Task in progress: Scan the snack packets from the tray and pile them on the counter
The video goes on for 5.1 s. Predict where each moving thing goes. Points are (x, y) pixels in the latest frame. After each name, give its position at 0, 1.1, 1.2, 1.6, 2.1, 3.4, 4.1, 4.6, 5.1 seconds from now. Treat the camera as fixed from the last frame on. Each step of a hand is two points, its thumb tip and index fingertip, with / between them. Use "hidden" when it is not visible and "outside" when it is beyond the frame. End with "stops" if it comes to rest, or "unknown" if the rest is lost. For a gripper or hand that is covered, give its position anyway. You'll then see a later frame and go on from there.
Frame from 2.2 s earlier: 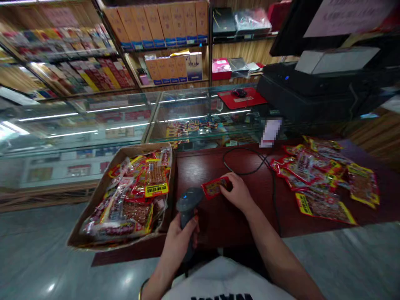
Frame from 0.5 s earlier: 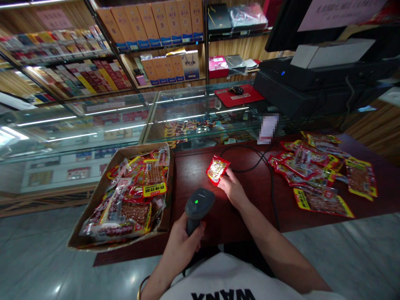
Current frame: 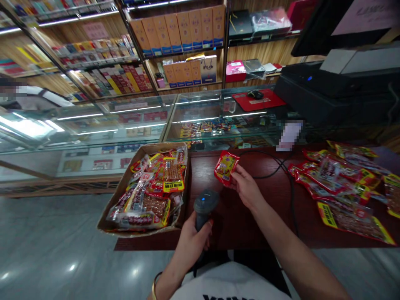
handheld barcode scanner: (205, 208) (209, 203) (206, 204) (209, 203) (204, 204) (212, 206) (202, 207) (211, 202) (205, 203)
small red snack packet: (226, 167) (158, 165) (158, 165) (158, 165) (158, 165) (158, 165) hidden hidden hidden
narrow clear snack packet: hidden hidden hidden (268, 185) (248, 188) (236, 185) (155, 165) (156, 153) (156, 153)
narrow clear snack packet: hidden hidden hidden hidden hidden hidden hidden (324, 166) (292, 159)
left hand: (212, 219)/(210, 218) (220, 219)/(214, 218) (217, 219)/(211, 218) (219, 217)/(214, 214) (213, 218)/(209, 214) (219, 221)/(214, 219) (211, 220)/(206, 217) (222, 214)/(215, 211) (216, 215)/(210, 212)
right hand: (229, 171)/(228, 165) (311, 185)/(312, 181) (309, 185)/(317, 181) (265, 183)/(263, 183) (256, 193)/(251, 177) (242, 187)/(236, 184) (165, 165)/(168, 151) (313, 168)/(328, 163) (294, 164)/(301, 154)

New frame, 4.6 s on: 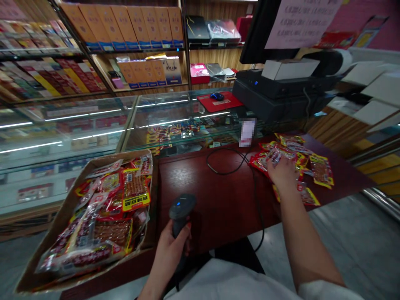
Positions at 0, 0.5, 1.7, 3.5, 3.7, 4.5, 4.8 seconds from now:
handheld barcode scanner: (181, 212) (175, 214) (182, 211) (183, 210) (182, 211) (178, 216) (190, 216)
narrow clear snack packet: (273, 157) (250, 154) (190, 184) (125, 175) stops
left hand: (192, 222)/(188, 220) (186, 225)/(182, 222) (192, 228)/(188, 228) (193, 224)/(189, 222) (194, 225)/(188, 223) (189, 234)/(184, 233) (196, 236)/(193, 233)
right hand: (266, 159)/(276, 154) (252, 159)/(256, 149) (202, 189)/(199, 178) (268, 149)/(271, 143) unknown

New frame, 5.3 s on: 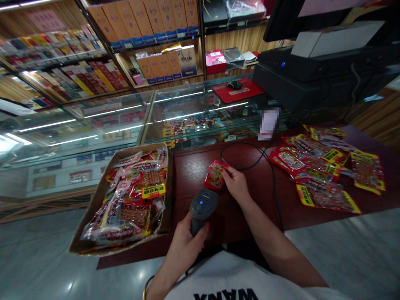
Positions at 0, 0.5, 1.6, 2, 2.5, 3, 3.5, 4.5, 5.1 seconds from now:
handheld barcode scanner: (202, 208) (202, 210) (188, 208) (205, 205) (195, 205) (200, 207) (201, 207) (199, 209) (184, 217)
small red snack packet: (215, 176) (217, 174) (129, 188) stops
small red snack packet: hidden hidden hidden (307, 173) (225, 165) (214, 173) (214, 172) (214, 172) (134, 198)
left hand: (208, 227)/(206, 221) (207, 229)/(206, 225) (196, 222)/(194, 218) (212, 221)/(207, 219) (204, 221)/(200, 222) (207, 225)/(204, 222) (207, 226)/(204, 222) (205, 227)/(203, 223) (194, 229)/(191, 228)
right hand: (221, 170)/(217, 168) (222, 169)/(219, 167) (236, 163)/(231, 158) (291, 162)/(298, 154) (228, 171)/(227, 168) (217, 173)/(214, 173) (217, 172)/(214, 172) (219, 172)/(216, 173) (138, 193)/(137, 192)

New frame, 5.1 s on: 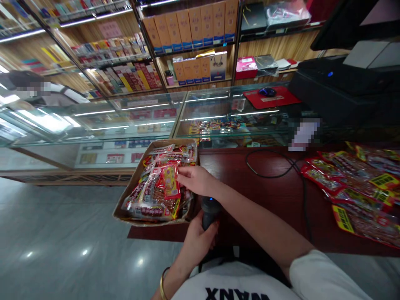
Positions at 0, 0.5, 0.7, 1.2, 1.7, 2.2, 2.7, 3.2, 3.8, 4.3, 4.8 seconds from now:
handheld barcode scanner: (210, 208) (223, 200) (229, 200) (223, 201) (225, 202) (230, 201) (231, 201) (216, 201) (218, 199) (220, 202) (224, 205)
small red snack packet: hidden (324, 173) (318, 173) (326, 177) (246, 170) (246, 171) (245, 172) (220, 156) (150, 177) stops
small red snack packet: hidden hidden hidden hidden (327, 163) (327, 163) (327, 163) (327, 163) (319, 162) (317, 173) (288, 170)
left hand: (220, 222)/(215, 220) (232, 215)/(226, 213) (239, 216)/(231, 214) (232, 217)/(226, 215) (233, 219)/(227, 219) (236, 219)/(232, 218) (234, 219)/(232, 218) (224, 215)/(220, 213) (229, 213)/(222, 210) (231, 216)/(225, 214) (234, 223)/(228, 220)
right hand: (177, 177)/(174, 176) (322, 181)/(322, 174) (329, 182)/(331, 176) (340, 180)/(335, 178) (248, 173)/(248, 169) (247, 176)/(248, 170) (247, 176)/(248, 170) (223, 160)/(220, 155) (312, 170)/(305, 161) (312, 177)/(309, 175) (288, 163)/(282, 158)

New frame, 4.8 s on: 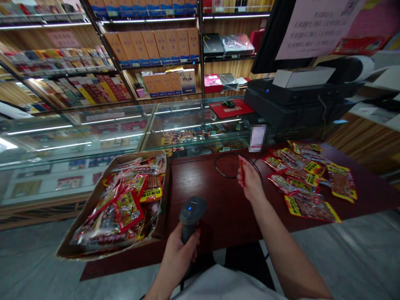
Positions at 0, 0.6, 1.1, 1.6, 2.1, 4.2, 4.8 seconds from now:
handheld barcode scanner: (192, 214) (190, 217) (199, 215) (204, 216) (206, 215) (189, 233) (192, 212)
small red snack packet: (242, 170) (215, 176) (226, 177) (222, 177) (221, 177) hidden (127, 210)
left hand: (200, 230)/(196, 229) (198, 234)/(194, 230) (210, 232)/(205, 232) (213, 234)/(207, 238) (216, 233)/(210, 233) (197, 224)/(195, 229) (201, 223)/(199, 219)
right hand: (245, 164)/(241, 160) (215, 172)/(211, 172) (224, 170)/(219, 164) (232, 163)/(212, 165) (231, 165)/(212, 164) unknown

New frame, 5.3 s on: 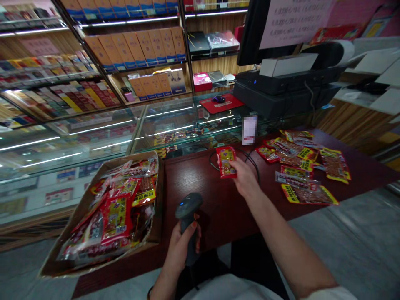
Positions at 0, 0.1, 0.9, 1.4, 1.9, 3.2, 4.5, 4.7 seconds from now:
small red snack packet: (226, 161) (215, 169) (207, 169) (206, 170) (209, 171) (131, 170) stops
narrow clear snack packet: (292, 180) (292, 180) (292, 180) (292, 180) (292, 180) (292, 176) (204, 181) (204, 182)
left hand: (196, 222)/(196, 219) (195, 222)/(196, 219) (204, 220)/(200, 218) (204, 220)/(199, 218) (197, 222)/(196, 221) (194, 219)/(191, 217) stops
right hand: (231, 160)/(227, 159) (217, 164)/(213, 164) (209, 171)/(205, 167) (207, 170)/(203, 166) (211, 169)/(209, 166) (298, 182)/(299, 174) (212, 182)/(206, 181) (212, 182)/(205, 181)

